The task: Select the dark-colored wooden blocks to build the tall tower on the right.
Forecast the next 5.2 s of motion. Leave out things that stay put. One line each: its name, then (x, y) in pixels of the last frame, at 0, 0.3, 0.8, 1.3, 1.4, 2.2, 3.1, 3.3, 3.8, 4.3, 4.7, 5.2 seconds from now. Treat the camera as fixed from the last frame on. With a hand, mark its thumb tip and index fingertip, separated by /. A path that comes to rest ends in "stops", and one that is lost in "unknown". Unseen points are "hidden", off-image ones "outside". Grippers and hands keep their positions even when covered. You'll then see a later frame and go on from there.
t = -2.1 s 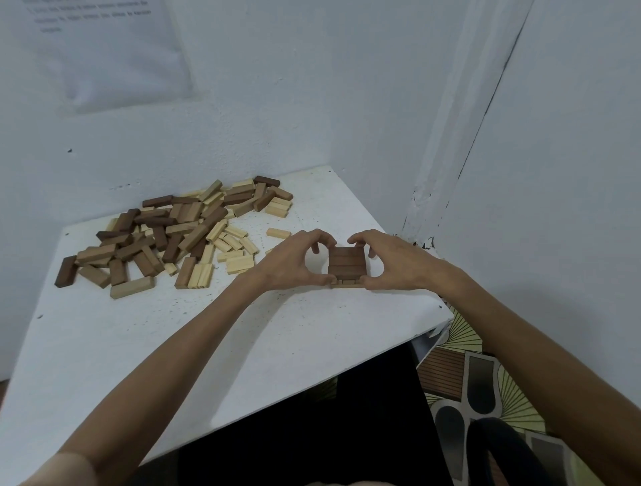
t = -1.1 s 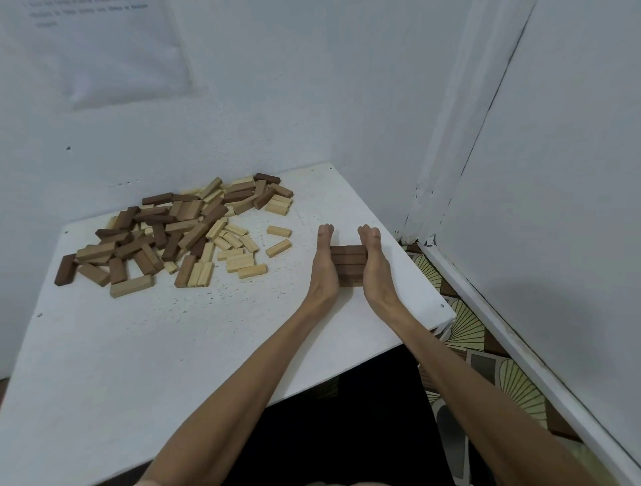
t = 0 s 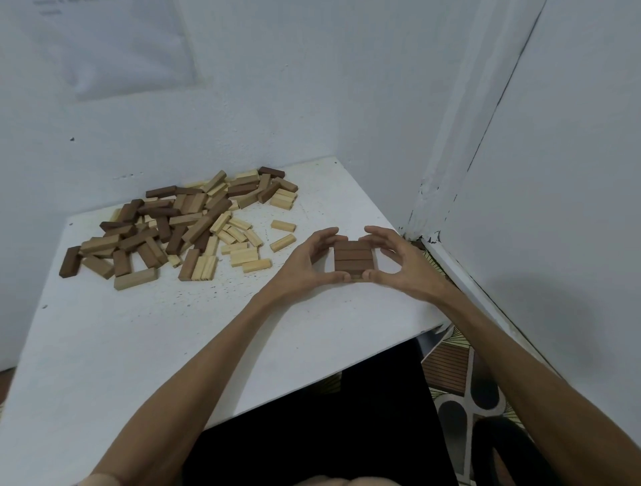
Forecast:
dark brown wooden block: (197, 228) (197, 228) (197, 228) (197, 228) (197, 228) (197, 228) hidden hidden (176, 232) (172, 230) (195, 284) (219, 307)
brown wooden block: (218, 208) (218, 208) (218, 208) (218, 208) (218, 208) (218, 208) hidden hidden (216, 210) (213, 201) (238, 274) (247, 308)
medium brown wooden block: hidden hidden hidden hidden hidden hidden hidden hidden hidden (215, 209) (237, 280) (246, 313)
left hand: (348, 279)/(336, 234) (346, 277)/(335, 236) (346, 277)/(336, 236) (347, 277)/(336, 236) (348, 276)/(335, 235) (230, 252)/(230, 236) (181, 249)/(179, 241) (178, 248)/(176, 246) (169, 244)/(171, 239) (167, 243)/(168, 236) (189, 300)/(187, 287) (209, 325)/(213, 316)
right hand: (365, 275)/(367, 233) (366, 275)/(367, 235) (365, 276)/(365, 238) (365, 277)/(366, 238) (364, 275)/(365, 237) (266, 248)/(261, 224) (209, 230)/(197, 222) (206, 226)/(199, 218) (226, 210)/(215, 204) (223, 212)/(214, 200) (247, 286)/(239, 273) (252, 321)/(244, 301)

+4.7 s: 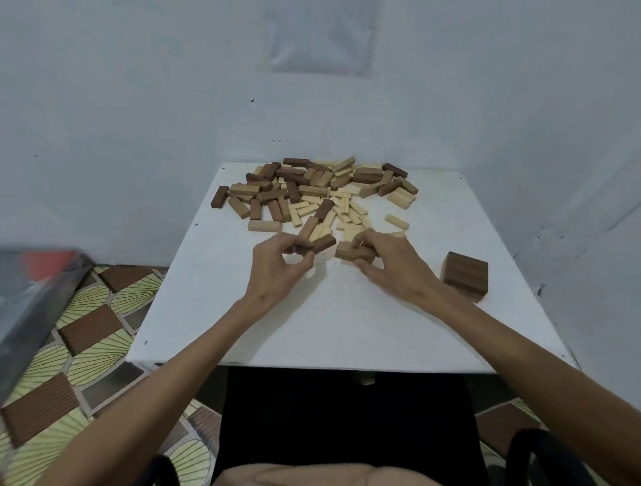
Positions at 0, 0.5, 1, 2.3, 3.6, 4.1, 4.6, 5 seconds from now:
dark brown wooden block: (319, 245) (330, 272) (340, 271) (350, 279) (459, 257) (458, 258) stops
brown wooden block: (357, 248) (355, 281) (352, 282) (363, 283) (473, 263) stops
medium brown wooden block: (353, 255) (352, 286) (352, 295) (376, 287) (486, 268) stops
left hand: (309, 256)/(311, 245) (316, 284)/(323, 278) (325, 282)/(333, 269) (356, 299)/(360, 265) (463, 279)/(467, 243) (461, 279)/(467, 238) (459, 280)/(466, 241) (455, 286)/(460, 228)
right hand: (360, 263)/(356, 249) (355, 295)/(353, 275) (359, 301)/(358, 270) (367, 303)/(370, 276) (474, 283)/(483, 248) (474, 283)/(482, 247) (473, 285)/(483, 244) (476, 284)/(489, 236)

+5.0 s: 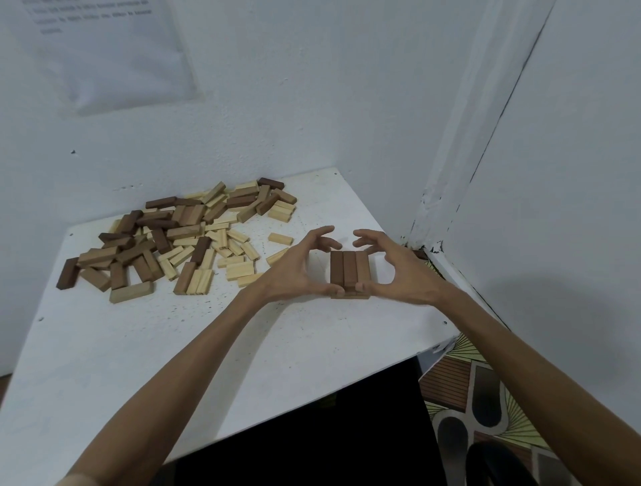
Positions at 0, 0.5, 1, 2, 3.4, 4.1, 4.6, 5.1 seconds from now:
reddish brown wooden block: (267, 203) (267, 203) (267, 203) (267, 203) (268, 199) (259, 212) (250, 297) (266, 302)
light brown wooden block: (287, 197) (287, 197) (287, 197) (287, 197) (287, 198) (292, 208) (278, 293) (273, 316)
tan wooden block: (248, 210) (248, 210) (248, 210) (248, 210) hidden (243, 216) (241, 244) (239, 275)
left hand: (341, 292)/(333, 233) (341, 294)/(330, 239) (345, 292)/(332, 240) (325, 282)/(318, 248) (264, 206)/(258, 197) (252, 216)/(256, 209) (245, 301)/(254, 293) (247, 308)/(255, 303)
right hand: (357, 285)/(356, 234) (354, 293)/(358, 242) (354, 292)/(357, 244) (351, 251)/(349, 234) (280, 195)/(284, 193) (302, 211)/(297, 207) (293, 297)/(285, 290) (289, 320)/(281, 313)

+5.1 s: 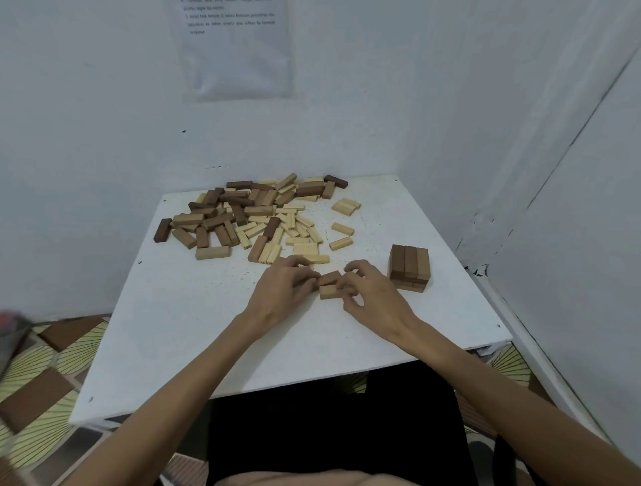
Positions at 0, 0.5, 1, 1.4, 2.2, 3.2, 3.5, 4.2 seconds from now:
reddish brown wooden block: (329, 279) (319, 290) (315, 289) (313, 289) (313, 288) (348, 252) (387, 244) (415, 251)
light brown wooden block: (334, 292) (324, 301) (319, 301) (315, 301) (314, 300) (347, 264) (385, 256) (411, 262)
tan wooden block: (307, 251) (301, 279) (306, 281) (313, 280) (312, 279) (347, 244) (386, 236) (413, 244)
left hand: (312, 280)/(318, 279) (290, 297)/(297, 272) (314, 310)/(302, 257) (304, 309)/(299, 288) (308, 311)/(301, 280) (338, 271)/(335, 248) (375, 265)/(374, 242) (402, 266)/(400, 246)
right hand: (348, 297)/(342, 290) (328, 306)/(322, 275) (320, 306)/(324, 265) (320, 309)/(319, 274) (320, 312)/(320, 276) (360, 272)/(353, 250) (397, 266)/(393, 242) (423, 274)/(419, 249)

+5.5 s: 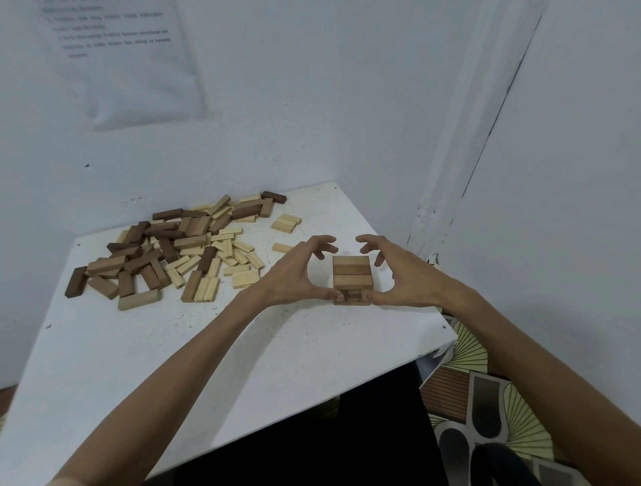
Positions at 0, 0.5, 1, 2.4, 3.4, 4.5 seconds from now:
very dark brown wooden block: (274, 196) (274, 196) (274, 196) (274, 196) (271, 196) (273, 221)
dark brown wooden block: (246, 211) (246, 211) (246, 211) (246, 211) (251, 209) (245, 247)
light brown wooden block: (247, 204) (247, 204) (247, 204) (247, 204) (251, 201) (241, 240)
left hand: (342, 296)/(334, 242) (345, 298)/(338, 245) (344, 295)/(338, 247) (281, 249)/(279, 233) (247, 214)/(247, 202) (248, 258)/(245, 244)
right hand: (364, 296)/(358, 241) (365, 297)/(359, 243) (364, 297)/(359, 245) (305, 250)/(302, 224) (278, 208)/(281, 198) (288, 225)/(284, 221)

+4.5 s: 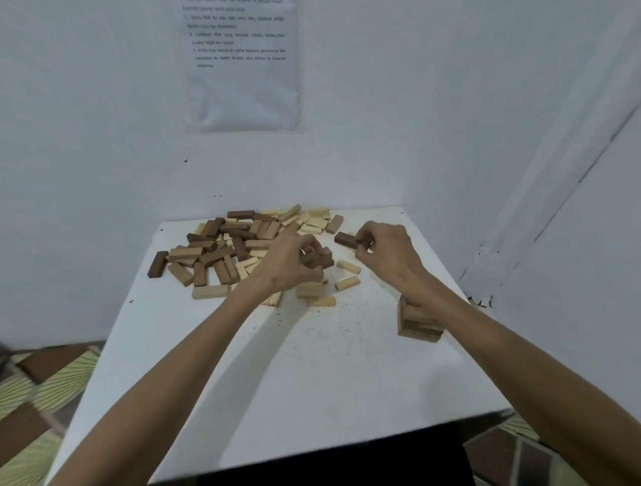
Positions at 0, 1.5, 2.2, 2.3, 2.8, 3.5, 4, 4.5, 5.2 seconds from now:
very dark brown wooden block: (349, 240) (321, 358) (325, 364) (326, 364) (329, 364) (336, 364) (333, 361) (351, 340) (447, 301)
dark brown wooden block: (319, 262) (299, 359) (311, 358) (313, 357) (316, 357) (322, 363) (319, 361) (336, 339) (433, 301)
light brown wooden block: (317, 255) (304, 341) (302, 349) (301, 350) (303, 351) (308, 359) (305, 360) (321, 337) (418, 297)
left hand: (320, 273)/(319, 258) (308, 373)/(306, 340) (306, 374)/(314, 320) (308, 372)/(316, 323) (297, 368)/(313, 326) (315, 381)/(317, 330) (317, 382)/(317, 332) (327, 355)/(326, 330) (424, 317)/(423, 286)
right hand: (363, 247)/(359, 242) (330, 359)/(330, 331) (318, 378)/(331, 330) (315, 382)/(330, 330) (307, 380)/(327, 336) (328, 387)/(336, 328) (323, 385)/(323, 332) (339, 356)/(338, 323) (432, 320)/(433, 281)

